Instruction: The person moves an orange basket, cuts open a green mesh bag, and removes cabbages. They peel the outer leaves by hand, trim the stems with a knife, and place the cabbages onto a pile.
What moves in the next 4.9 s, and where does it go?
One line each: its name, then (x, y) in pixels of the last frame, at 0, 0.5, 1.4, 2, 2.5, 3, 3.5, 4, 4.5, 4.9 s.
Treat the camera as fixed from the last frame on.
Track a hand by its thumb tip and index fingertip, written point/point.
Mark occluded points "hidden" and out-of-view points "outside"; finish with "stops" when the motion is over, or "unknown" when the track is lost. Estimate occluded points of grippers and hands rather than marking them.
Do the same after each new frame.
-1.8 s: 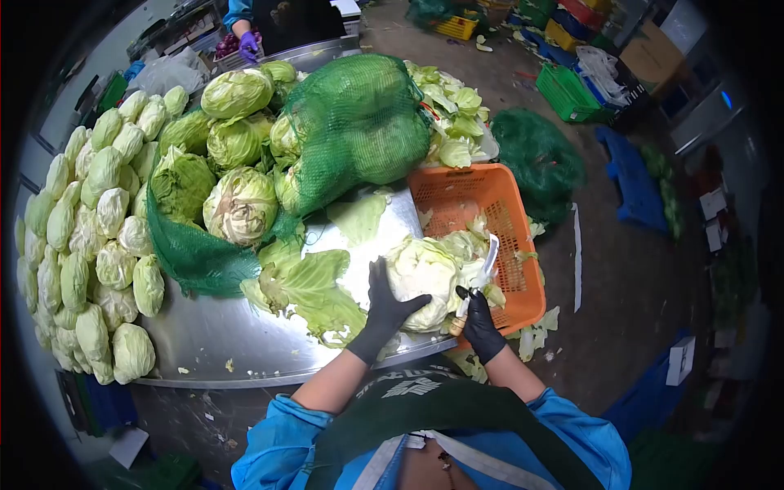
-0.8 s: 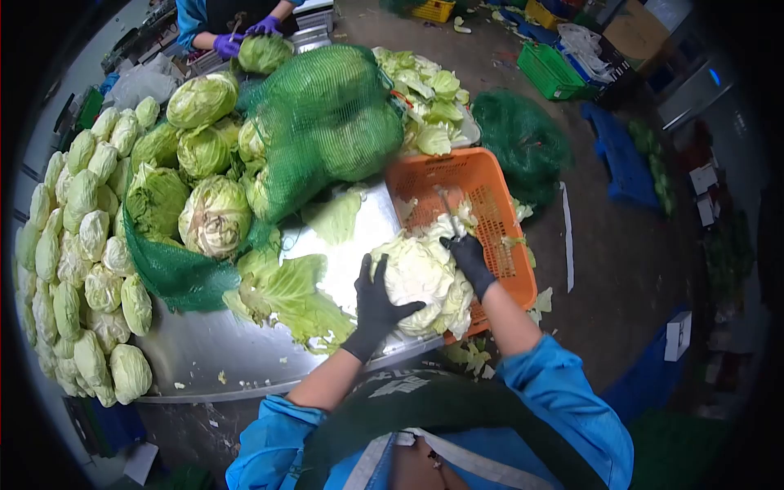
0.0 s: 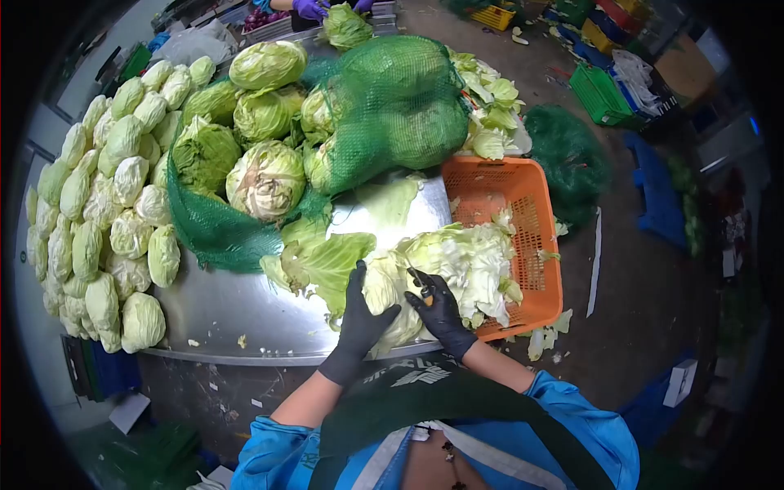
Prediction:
curved knife with wooden handle: (419, 282) (432, 275) (469, 255) (455, 225) (470, 226) (505, 216) (479, 227) (416, 281) (458, 250) (480, 256)
pale cabbage: (394, 298) (371, 302) (383, 292) (354, 306) (326, 283) (405, 255) (394, 240) (387, 255) (390, 297) (413, 276)
bunch of pale green cabbage leaves: (453, 263) (472, 226) (508, 235) stops
left hand: (399, 310)/(361, 264) (341, 314)/(346, 290) (344, 272)/(362, 246) (373, 260)/(365, 242) (341, 242)/(347, 225) (342, 261)/(355, 235) (325, 254)/(363, 228) (351, 260)/(351, 241) (336, 286)/(365, 272) (362, 266)/(373, 253)
right hand: (409, 294)/(414, 272) (457, 232)/(461, 215) (436, 283)/(458, 225) (431, 248)/(427, 240) (457, 264)/(462, 242) (460, 272)/(474, 215) (442, 291)/(478, 232) (458, 276)/(444, 252) (451, 291)/(460, 246) (469, 282)/(460, 283)

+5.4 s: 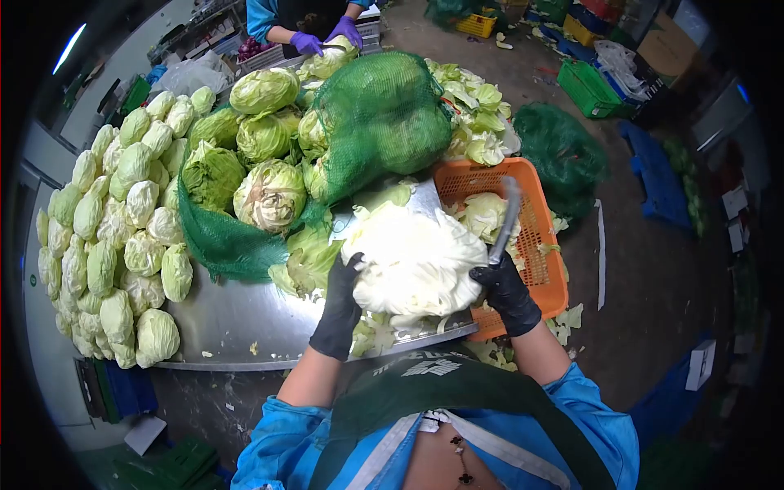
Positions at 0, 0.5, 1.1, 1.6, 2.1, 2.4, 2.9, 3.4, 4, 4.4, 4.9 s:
curved knife with wooden handle: (502, 235) (477, 186) (420, 331) (422, 343) (419, 341) (442, 316) (479, 270) (428, 256) (257, 298) (222, 285) (232, 303)
pale cabbage: (414, 262) (425, 310) (396, 316) (402, 327) (405, 336) (409, 339) (410, 278) (284, 315) (114, 310) (83, 190) hidden
large white cabbage leaf: hidden (418, 198) (487, 217) stops
left hand: (362, 256)/(363, 238) (412, 298)/(403, 271) (377, 312)/(373, 284) (384, 333)/(370, 295) (391, 349)/(375, 307) (390, 352)/(378, 316) (384, 314)/(360, 259) (297, 277)/(309, 251) (99, 325)/(101, 306) (66, 195)/(69, 198) (101, 162)/(95, 153)
right hand: (464, 274)/(462, 243) (445, 212)/(445, 193) (440, 342)/(438, 289) (443, 353)/(437, 310) (446, 347)/(440, 312) (487, 312)/(484, 295) (462, 305)/(460, 289) (411, 284)/(399, 271) (257, 319)/(255, 312) (216, 304)/(222, 296) (219, 322)/(221, 325)

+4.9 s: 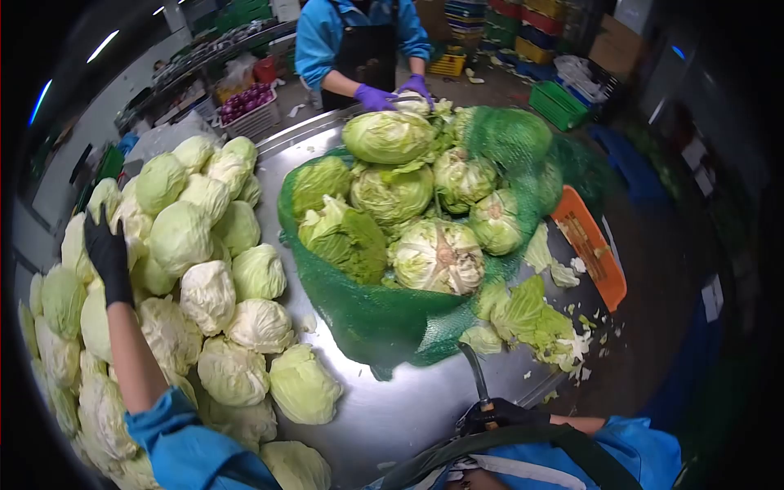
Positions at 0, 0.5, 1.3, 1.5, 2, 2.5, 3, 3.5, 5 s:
curved knife with wooden handle: (479, 382) (522, 343) (566, 294) (583, 309) (573, 306) (566, 310) (549, 296) (548, 311) hidden
cabbage with brownish base: (436, 257) (440, 257) (572, 306) (576, 304) (568, 302) (564, 303) (528, 347) (512, 358) (573, 296)
left hand: (124, 228)/(110, 212) (402, 275)/(401, 244) (577, 318)/(554, 292) (577, 308)/(557, 284) (570, 303)/(545, 283) (567, 296)/(539, 279) (527, 359)/(485, 347) (497, 371)/(470, 357) (575, 313)/(540, 307)
right hand: (475, 410)/(464, 414) (471, 261)/(474, 250) (568, 309)/(564, 296) (591, 318)/(587, 305) (581, 314)/(577, 305) (579, 314)/(575, 308) (564, 314)/(560, 307) (546, 325)/(532, 320) (573, 260)/(569, 254)

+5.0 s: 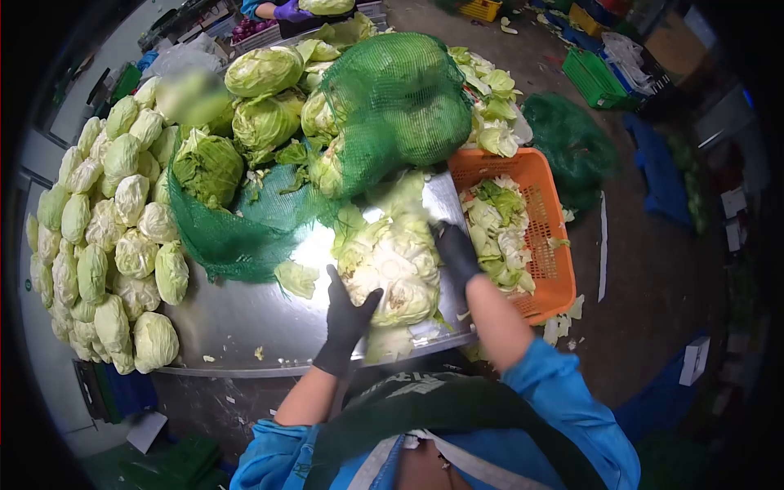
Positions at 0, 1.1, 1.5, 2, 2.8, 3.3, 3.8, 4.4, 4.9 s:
curved knife with wooden handle: hidden (389, 258) (393, 254) (426, 224) (438, 233) (440, 259) (427, 265) (411, 273) (420, 262)
cabbage with brownish base: (392, 274) (372, 263) (369, 264) (377, 258) (396, 272) (400, 267) (386, 277) (393, 275) (393, 279)
left hand: (378, 297)/(327, 268) (389, 280)/(332, 226) (381, 279)/(323, 233) (389, 286)/(329, 238) (388, 289)/(385, 220) (400, 278)/(365, 222) (370, 286)/(348, 230) (399, 286)/(353, 238) (404, 288)/(353, 243)
right hand: (425, 230)/(435, 221) (403, 262)/(418, 232) (406, 271)/(419, 238) (410, 232)/(425, 219) (425, 268)/(437, 241) (445, 260)/(458, 236) (443, 235)/(458, 231) (424, 291)/(439, 255) (423, 265)/(437, 232)

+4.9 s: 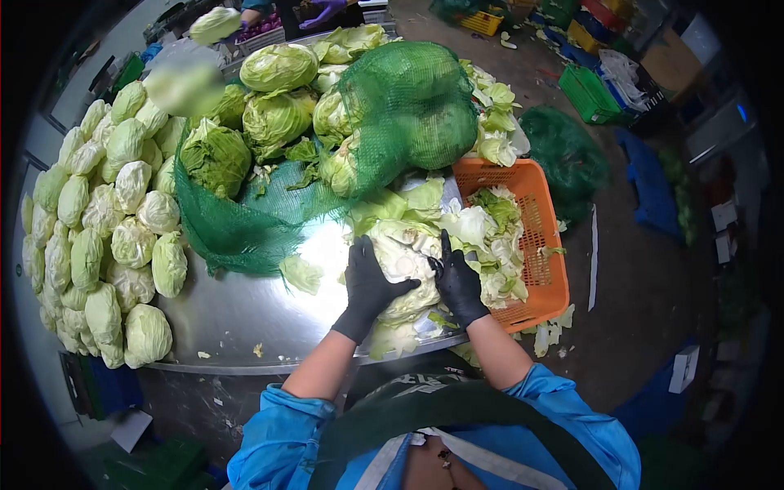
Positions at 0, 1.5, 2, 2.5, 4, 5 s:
curved knife with wooden handle: (429, 258) (404, 272) (454, 235) (408, 254) (414, 266) (421, 239)
cabbage with brownish base: (403, 274) (396, 272) (400, 273) (394, 261) stops
left hand: (413, 283)/(365, 238) (399, 289)/(358, 238) (391, 293)/(361, 240) (399, 283)/(350, 236) (401, 282)/(353, 239) (396, 290)/(352, 245)
right hand: (431, 262)/(446, 231) (415, 290)/(432, 256) (435, 241)/(450, 227) (429, 267)/(437, 232) (428, 283)/(433, 250) (412, 237)/(431, 213)

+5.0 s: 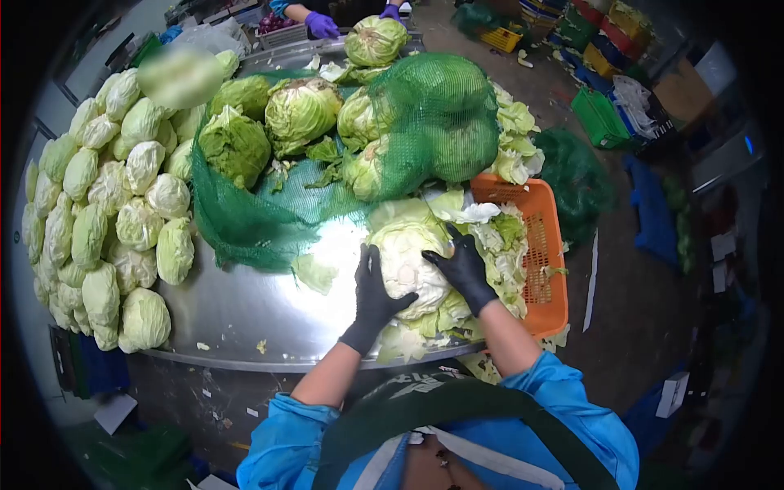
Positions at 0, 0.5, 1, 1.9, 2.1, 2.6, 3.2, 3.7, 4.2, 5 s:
curved knife with wooden handle: (440, 249) (444, 237) (445, 269) (442, 286) (445, 273) (476, 232) (462, 282) (472, 288) (496, 259) (448, 288)
cabbage with brownish base: (413, 267) (407, 280) (419, 312) (433, 314) (431, 315) (437, 329) (431, 318) (428, 312) (443, 286) (426, 274)
left hand: (411, 297)/(373, 249) (391, 271)/(361, 230) (407, 304)/(411, 277) (429, 333)/(416, 278) (426, 337)/(403, 273) (422, 325)/(419, 286) (415, 275)/(412, 269) (410, 316)/(416, 276) (411, 289)/(384, 254) (426, 282)/(394, 217)
right hand: (432, 246)/(450, 225) (431, 267)/(438, 243) (438, 311)/(451, 278) (451, 319)/(451, 289) (446, 298)/(448, 272) (464, 274)/(477, 246) (449, 335)/(466, 280) (452, 319)/(462, 271) (479, 275)/(480, 267) (453, 302)/(470, 273)

